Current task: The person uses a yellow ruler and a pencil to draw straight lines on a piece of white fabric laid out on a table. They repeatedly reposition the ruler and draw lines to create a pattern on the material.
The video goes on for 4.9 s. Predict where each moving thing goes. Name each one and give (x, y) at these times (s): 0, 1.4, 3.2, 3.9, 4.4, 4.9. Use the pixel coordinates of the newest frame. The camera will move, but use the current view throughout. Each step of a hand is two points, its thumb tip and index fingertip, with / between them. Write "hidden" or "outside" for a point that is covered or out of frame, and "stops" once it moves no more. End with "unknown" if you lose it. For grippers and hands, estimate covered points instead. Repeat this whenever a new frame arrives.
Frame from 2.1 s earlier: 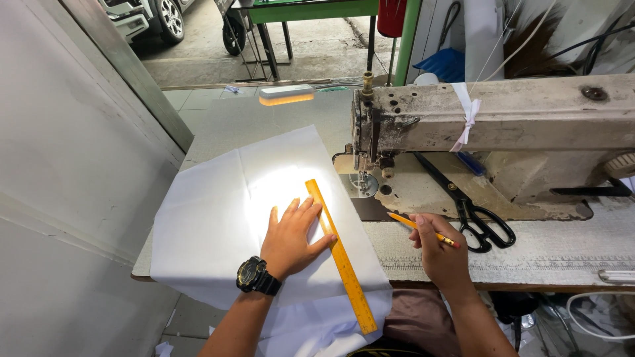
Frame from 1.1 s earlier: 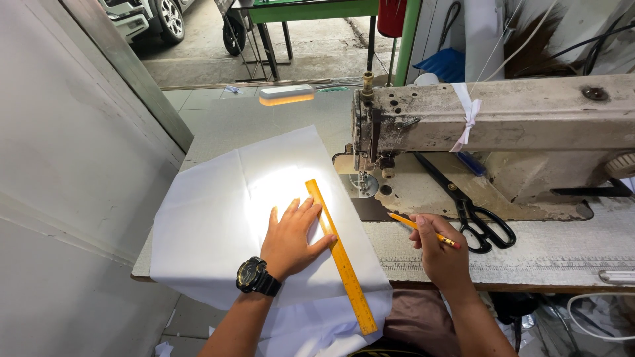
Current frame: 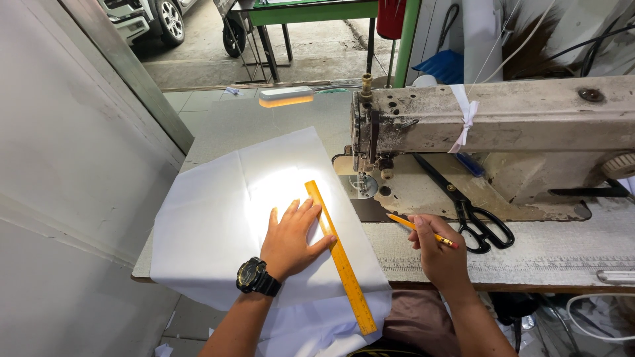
yellow ruler: (339, 257) (341, 255) (242, 234) (214, 239) (231, 209) (275, 253)
yellow pencil: (422, 230) hidden hidden (440, 234) (447, 232) (445, 231)
left hand: (336, 236)/(320, 206) (336, 235)/(323, 205) (245, 240)/(250, 243) (232, 218)/(229, 220) (238, 209)/(238, 205) (306, 248)/(308, 244)
right hand: (419, 219)/(408, 220) (396, 284)/(397, 309) unknown

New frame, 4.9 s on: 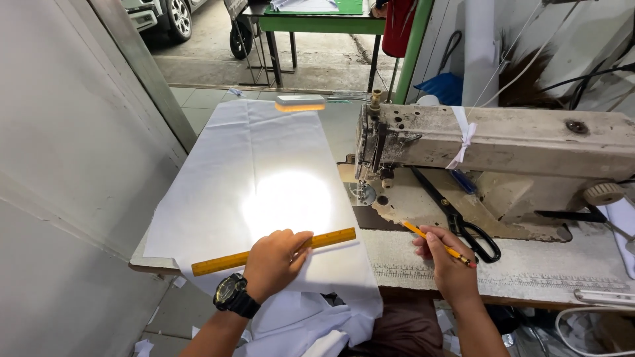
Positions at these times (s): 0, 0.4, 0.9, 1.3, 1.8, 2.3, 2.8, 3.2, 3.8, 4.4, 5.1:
yellow ruler: (275, 252) (289, 251) (271, 304) (288, 298) (271, 257) (270, 259) (279, 257) stops
yellow pencil: (439, 243) (441, 246) (380, 349) (407, 292) (435, 236) (428, 236) (429, 236) (428, 236) (412, 252) (393, 257) (391, 259)
left hand: (305, 249)/(307, 246) (296, 255)/(295, 249) (238, 283)/(214, 272) (338, 301)/(345, 289) (309, 251)/(317, 241) (310, 253)/(316, 245) (314, 251)/(326, 242) stops
right hand: (432, 237)/(420, 230) (438, 239)/(417, 236) (358, 343)/(346, 337) (383, 301)/(366, 289) (447, 221)/(414, 222) (429, 222)/(406, 224) (428, 222)/(408, 220) (427, 222)/(408, 220) (389, 245)/(385, 236) (376, 252)/(374, 255) (375, 254)/(374, 256)

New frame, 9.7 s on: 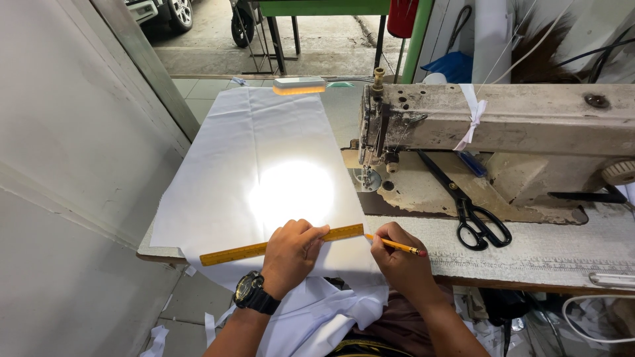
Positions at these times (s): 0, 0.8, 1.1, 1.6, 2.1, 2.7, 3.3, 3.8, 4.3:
yellow pencil: (396, 245) (396, 245) (395, 245) (396, 244) (396, 244) (396, 244) (388, 245) (380, 221) (470, 257)
right hand: (379, 240)/(381, 243) (380, 240)/(381, 243) (380, 240)/(381, 243) (380, 240)/(381, 243) (380, 240)/(381, 243) (379, 240)/(381, 243) (375, 238)/(378, 244) (360, 225)/(370, 235) (428, 246)/(420, 260)

